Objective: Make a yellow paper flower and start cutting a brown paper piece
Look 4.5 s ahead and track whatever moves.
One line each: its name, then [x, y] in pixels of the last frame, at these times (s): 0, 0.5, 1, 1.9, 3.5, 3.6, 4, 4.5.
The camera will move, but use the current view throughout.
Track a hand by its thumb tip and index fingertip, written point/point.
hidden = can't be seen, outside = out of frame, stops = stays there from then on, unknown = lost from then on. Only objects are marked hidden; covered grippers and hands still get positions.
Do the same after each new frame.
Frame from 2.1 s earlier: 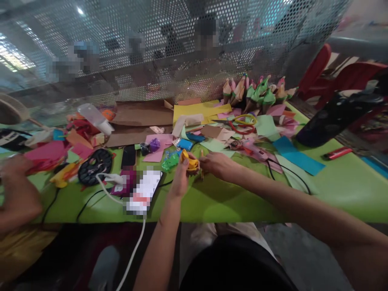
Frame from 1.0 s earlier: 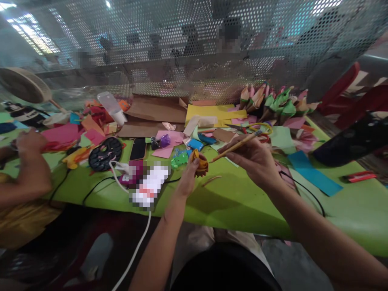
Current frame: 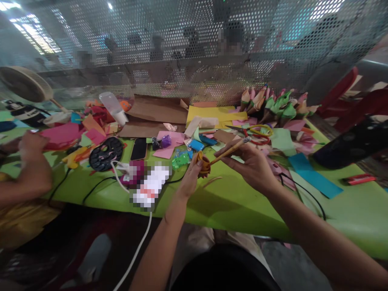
yellow wooden pencil: [229, 151] [226, 152] [226, 152] [227, 150] [215, 161] [218, 158] [222, 155] [236, 151]
right hand: [218, 159]/[222, 155] [218, 158]/[217, 157] [217, 159]/[215, 158] [217, 157]/[217, 156] [206, 164]/[210, 167] [208, 162]/[211, 165] [211, 158]/[215, 166] [215, 156]/[217, 165]

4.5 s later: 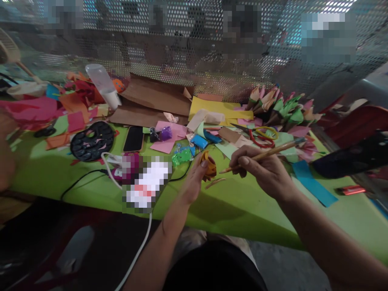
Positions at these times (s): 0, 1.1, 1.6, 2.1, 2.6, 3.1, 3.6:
yellow wooden pencil: [262, 156] [251, 170] [257, 163] [254, 161] [256, 161] [227, 173] [226, 172]
right hand: [237, 159]/[232, 168] [223, 175]/[222, 180] [229, 170]/[225, 174] [228, 168]/[226, 173] [230, 168]/[228, 172] [223, 171]/[214, 173] [224, 170]/[217, 173]

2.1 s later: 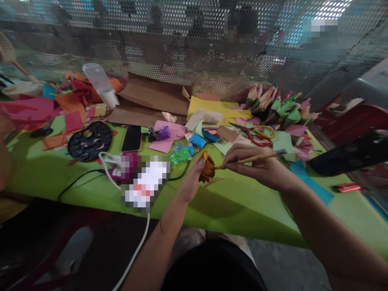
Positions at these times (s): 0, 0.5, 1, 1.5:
yellow wooden pencil: [251, 159] [253, 159] [225, 172] [224, 170]
right hand: [225, 166]/[223, 172] [227, 166]/[225, 171] [220, 170]/[212, 172] [222, 168]/[215, 172]

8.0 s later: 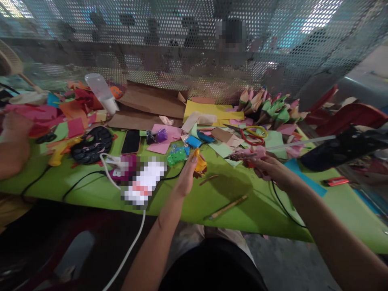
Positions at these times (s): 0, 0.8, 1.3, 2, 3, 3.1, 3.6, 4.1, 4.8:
pink hot glue gun: [252, 155] [235, 166] [231, 164] [231, 164] [233, 165] [233, 165] [233, 167] [239, 163] [240, 167]
right hand: [247, 157]/[246, 167] [215, 167]/[208, 169] [211, 167]/[206, 170] [212, 168]/[209, 174] [212, 170]/[209, 175] [212, 170]/[208, 174] [212, 170]/[209, 174] [217, 167]/[213, 170] [215, 170]/[211, 172]

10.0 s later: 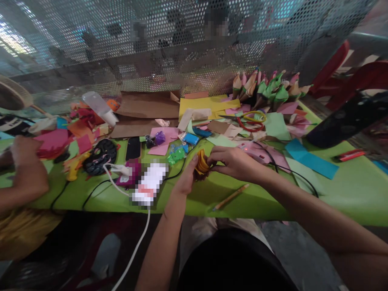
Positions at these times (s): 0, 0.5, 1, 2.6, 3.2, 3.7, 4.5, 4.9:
yellow paper flower: [202, 164] [202, 164] [203, 164] hidden [210, 148] stops
right hand: [211, 168]/[208, 169] [212, 166]/[210, 168] [210, 169]/[211, 169] [217, 153]/[214, 154] [218, 152]/[216, 154] [218, 154]/[217, 157] stops

